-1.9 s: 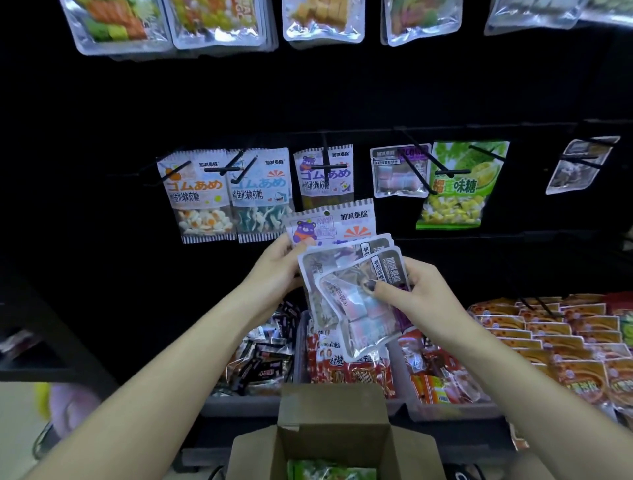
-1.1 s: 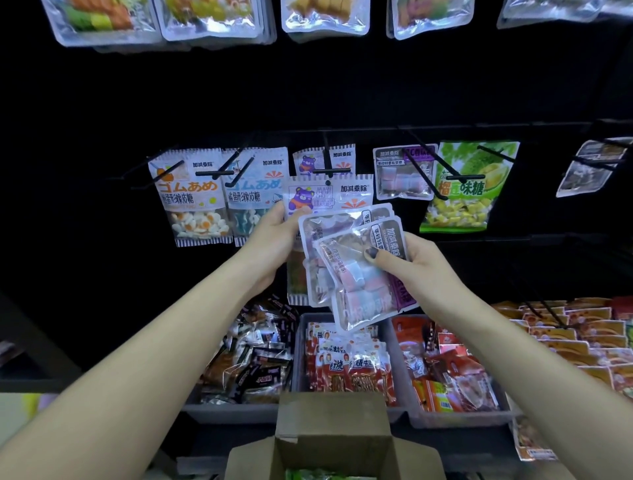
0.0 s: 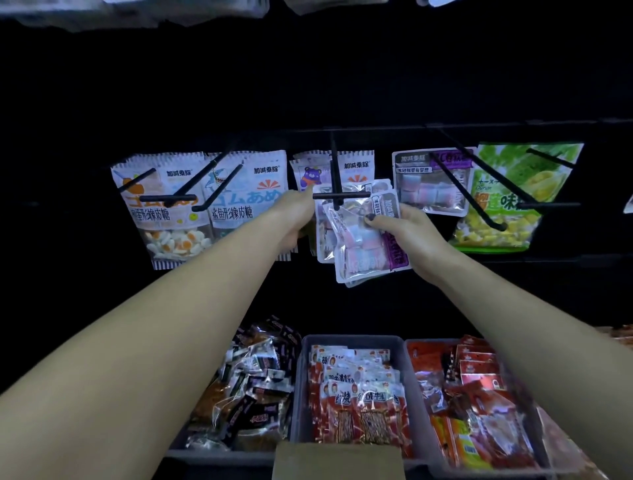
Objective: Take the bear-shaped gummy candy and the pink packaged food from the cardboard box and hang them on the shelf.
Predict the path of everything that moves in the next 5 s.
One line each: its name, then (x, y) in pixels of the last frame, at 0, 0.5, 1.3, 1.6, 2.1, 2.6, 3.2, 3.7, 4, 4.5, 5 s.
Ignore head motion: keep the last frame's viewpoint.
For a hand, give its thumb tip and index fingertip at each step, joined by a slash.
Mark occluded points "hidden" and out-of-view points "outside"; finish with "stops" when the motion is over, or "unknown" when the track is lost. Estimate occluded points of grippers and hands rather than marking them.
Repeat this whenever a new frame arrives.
purple bear gummy candy bag: (321, 193) (332, 205) stops
pink candy packet with purple label: (368, 238) (382, 335) (450, 462) (518, 467) outside (553, 455) (523, 357) (515, 291) (511, 282) (456, 223) (432, 189)
pink candy packet with purple label: (331, 215) (334, 298) (364, 372) (387, 389) (437, 451) (471, 476) (486, 428) (472, 379) (473, 371) (438, 322) (427, 296)
pink candy packet with purple label: hidden hidden hidden (401, 471) outside outside outside (470, 438) (472, 427) (435, 372) (428, 345)
left hand: (320, 194)/(323, 210) (326, 260)/(352, 287) (376, 348)/(395, 363) (380, 351)/(370, 343) (418, 376)/(457, 402) (474, 380)/(478, 389) (475, 346)/(481, 333) (464, 309)/(439, 320) (465, 303)/(443, 321) (425, 282)/(427, 289) (409, 264)/(417, 265)
right hand: (365, 221)/(364, 223) (375, 301)/(373, 301) (428, 387)/(416, 359) (476, 392)/(458, 347) (510, 407)/(508, 372) (527, 379)/(521, 361) (514, 359)/(510, 324) (517, 294)/(519, 269) (510, 282)/(514, 261) (464, 228)/(470, 221) (441, 189)/(454, 207)

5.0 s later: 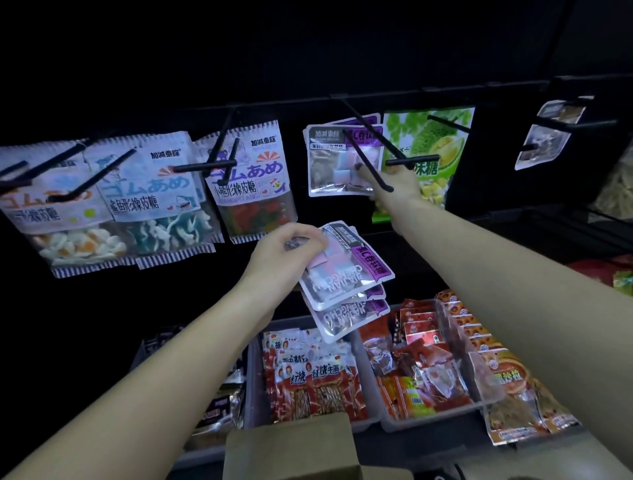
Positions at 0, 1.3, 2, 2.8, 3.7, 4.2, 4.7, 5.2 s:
pink candy packet with purple label: (342, 265) (381, 318) (396, 307) (391, 232) (371, 208) (346, 168) (350, 167) (357, 166)
pink candy packet with purple label: (346, 312) (333, 349) (353, 371) (347, 319) (331, 293) (326, 247) (319, 229) (322, 227)
pink candy packet with purple label: hidden (348, 386) (313, 414) (313, 359) (303, 328) (299, 280) (293, 253) (296, 239)
left hand: (322, 237)/(330, 237) (327, 258)/(343, 276) (337, 289)/(332, 310) (348, 256)/(332, 279) (330, 244)/(324, 261) (327, 206)/(320, 218) (320, 183)/(323, 117) (333, 178)/(326, 119)
right hand: (353, 161)/(370, 178) (397, 305)/(382, 296) (399, 298)/(383, 275) (402, 248)/(398, 209) (382, 211)/(385, 198) (350, 170)/(363, 171) (351, 175)/(360, 170) (379, 145)/(365, 163)

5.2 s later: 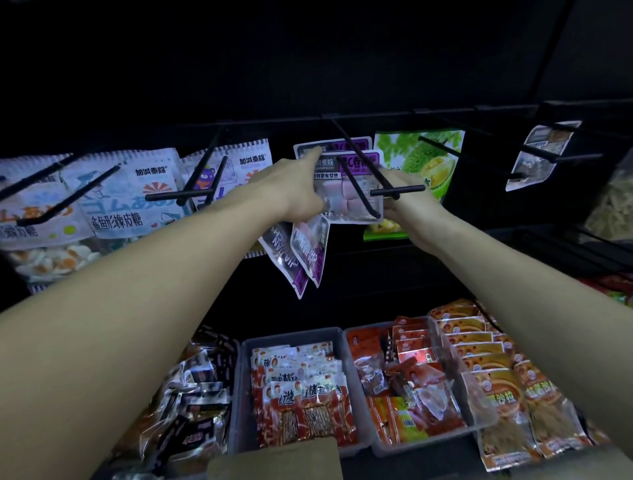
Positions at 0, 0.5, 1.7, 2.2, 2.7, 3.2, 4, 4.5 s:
pink candy packet with purple label: (311, 247) (311, 251) (314, 249) (311, 240) (314, 272) (350, 347) (367, 465) (383, 326)
pink candy packet with purple label: (284, 259) (283, 261) (287, 260) (287, 253) (278, 299) (294, 377) (273, 474) (297, 368)
left hand: (322, 198)/(317, 138) (325, 204)/(317, 145) (318, 205)/(317, 141) (314, 193)/(310, 132) (319, 221)/(307, 167) (331, 271)/(306, 245) (340, 335)/(351, 337) (323, 260)/(301, 296)
right hand: (369, 166)/(355, 183) (389, 174)/(382, 173) (367, 177)/(375, 189) (361, 165)/(366, 177) (378, 204)/(381, 207) (355, 308)/(353, 300) (385, 336)/(368, 304) (412, 281)/(403, 272)

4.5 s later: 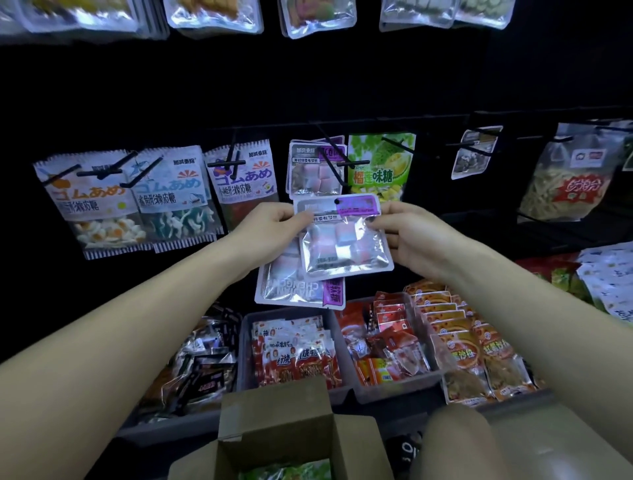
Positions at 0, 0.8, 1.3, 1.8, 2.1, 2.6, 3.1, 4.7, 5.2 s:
pink candy packet with purple label: (343, 236) (342, 209) (324, 177) (325, 171) (324, 166) (324, 166) (324, 166) hidden hidden
pink candy packet with purple label: (295, 280) (300, 249) (285, 219) (290, 220) (303, 251) (338, 221) (344, 213) (324, 171) (322, 172)
left hand: (310, 209)/(296, 237) (317, 189)/(302, 209) (302, 161)/(287, 187) (294, 170)/(287, 198) (286, 229)/(292, 229) (327, 215)/(308, 200) (327, 204)/(322, 189) (308, 165)/(297, 132) (305, 166)/(296, 132)
right hand: (368, 225)/(362, 220) (364, 206)/(365, 201) (341, 173)/(342, 169) (349, 179)/(359, 185) (326, 236)/(327, 247) (360, 220)/(365, 205) (368, 208)/(370, 195) unknown

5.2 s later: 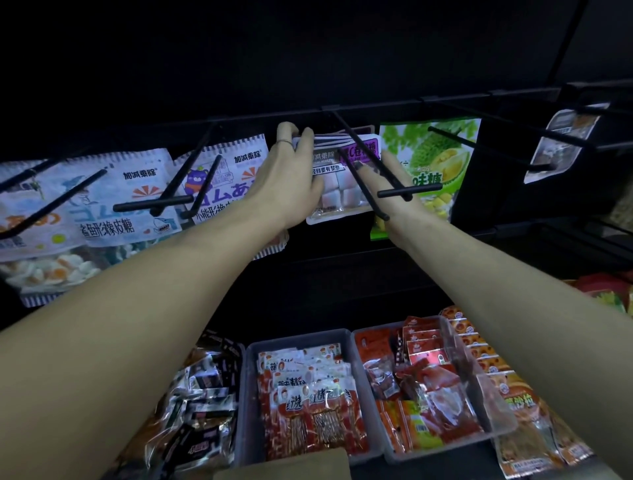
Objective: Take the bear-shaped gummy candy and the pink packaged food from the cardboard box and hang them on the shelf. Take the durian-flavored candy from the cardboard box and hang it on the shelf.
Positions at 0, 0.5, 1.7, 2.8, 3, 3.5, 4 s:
left hand: (318, 173)/(303, 123) (315, 176)/(297, 117) outside outside outside outside outside

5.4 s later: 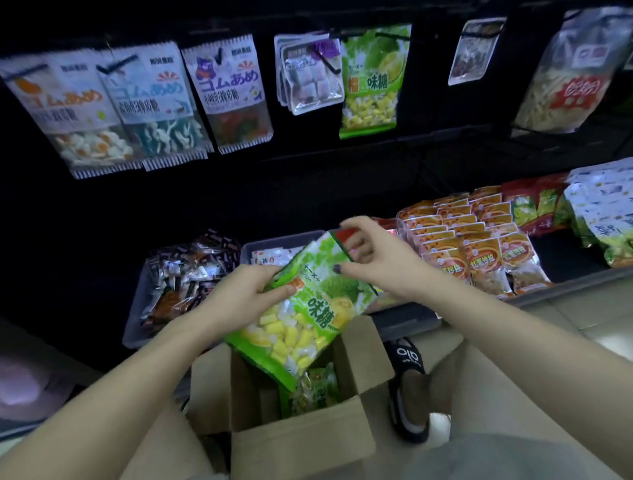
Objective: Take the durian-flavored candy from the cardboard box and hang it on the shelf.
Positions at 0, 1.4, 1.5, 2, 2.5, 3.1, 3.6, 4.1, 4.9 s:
green durian candy bag: (302, 309) (480, 78) (475, 71) (461, 63) (419, 62) (383, 55) (412, 2) stops
green durian candy bag: (267, 361) (366, 184) (366, 176) (360, 166) (349, 155) (335, 167) (369, 159) (418, 146) (422, 116)
left hand: (297, 285)/(284, 295) (413, 92)/(399, 112) (409, 84)/(385, 101) (399, 81)/(379, 97) (378, 75)/(357, 91) (360, 110)/(346, 119) (397, 82)/(372, 101) (430, 54)/(394, 89) (395, 91)/(390, 99)
right hand: (333, 266)/(338, 228) (447, 120)/(453, 105) (447, 112)/(452, 98) (439, 103)/(441, 90) (412, 77)/(418, 78) (383, 64)/(395, 76) (430, 96)/(399, 117) (440, 123)/(428, 119) (448, 91)/(439, 92)

